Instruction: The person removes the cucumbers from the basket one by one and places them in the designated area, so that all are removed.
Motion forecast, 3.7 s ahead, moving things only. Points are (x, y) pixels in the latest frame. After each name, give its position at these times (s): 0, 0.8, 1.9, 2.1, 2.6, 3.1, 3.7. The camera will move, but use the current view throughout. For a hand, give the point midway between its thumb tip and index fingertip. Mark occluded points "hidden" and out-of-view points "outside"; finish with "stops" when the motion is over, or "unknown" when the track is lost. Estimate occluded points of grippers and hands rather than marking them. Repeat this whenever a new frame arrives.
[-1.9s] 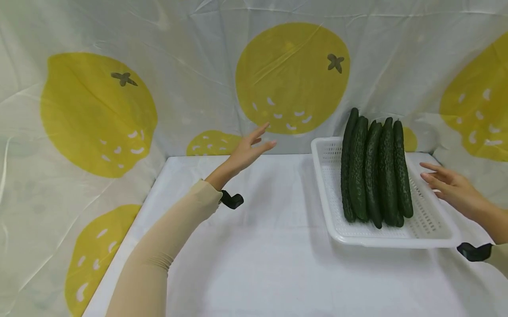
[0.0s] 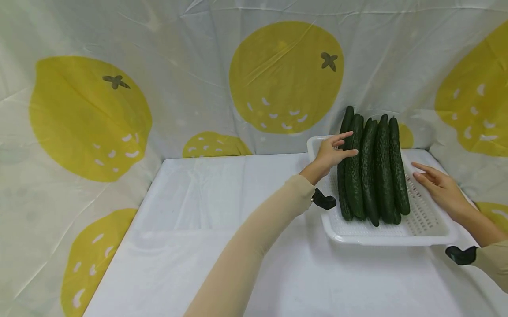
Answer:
short dark green cucumber: (353, 167) (353, 167) (354, 171) (355, 170) (362, 165) (366, 161) (353, 157)
left hand: (352, 141) (355, 150) (359, 155) (360, 154) (364, 145) (367, 142) (352, 137)

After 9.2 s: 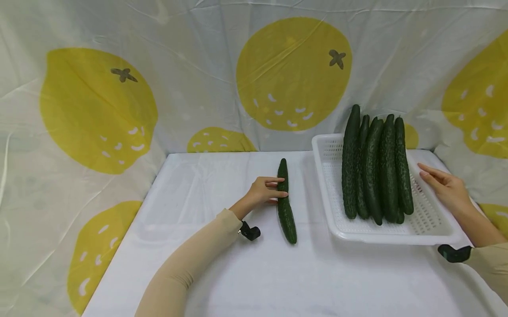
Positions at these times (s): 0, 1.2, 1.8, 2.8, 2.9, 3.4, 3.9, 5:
short dark green cucumber: (283, 202) (286, 182) stops
left hand: (282, 188) (299, 146) (322, 139) (349, 138) (350, 138) (352, 141) (351, 143) (354, 153)

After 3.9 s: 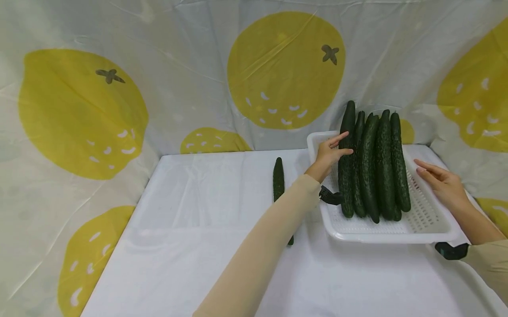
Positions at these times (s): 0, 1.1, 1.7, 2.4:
long dark green cucumber: (344, 159) (345, 164) (348, 160) (353, 150)
left hand: (347, 141) (349, 151) (350, 144) (351, 130)

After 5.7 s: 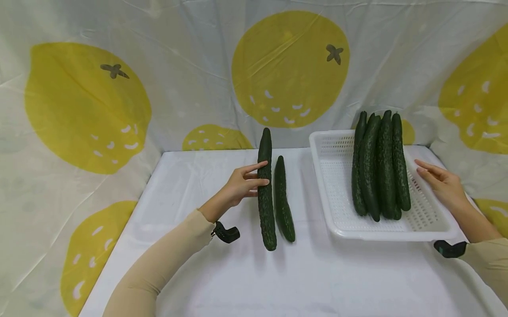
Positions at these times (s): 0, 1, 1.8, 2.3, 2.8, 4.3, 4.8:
long dark green cucumber: (264, 189) (261, 194) (263, 196) (265, 197) (268, 199) stops
left hand: (262, 172) (259, 179) (263, 180) (264, 181) (267, 183) (278, 145) (306, 132)

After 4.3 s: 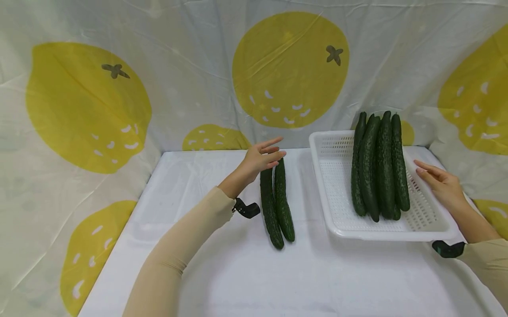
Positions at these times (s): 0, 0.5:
left hand: (278, 145) (306, 133)

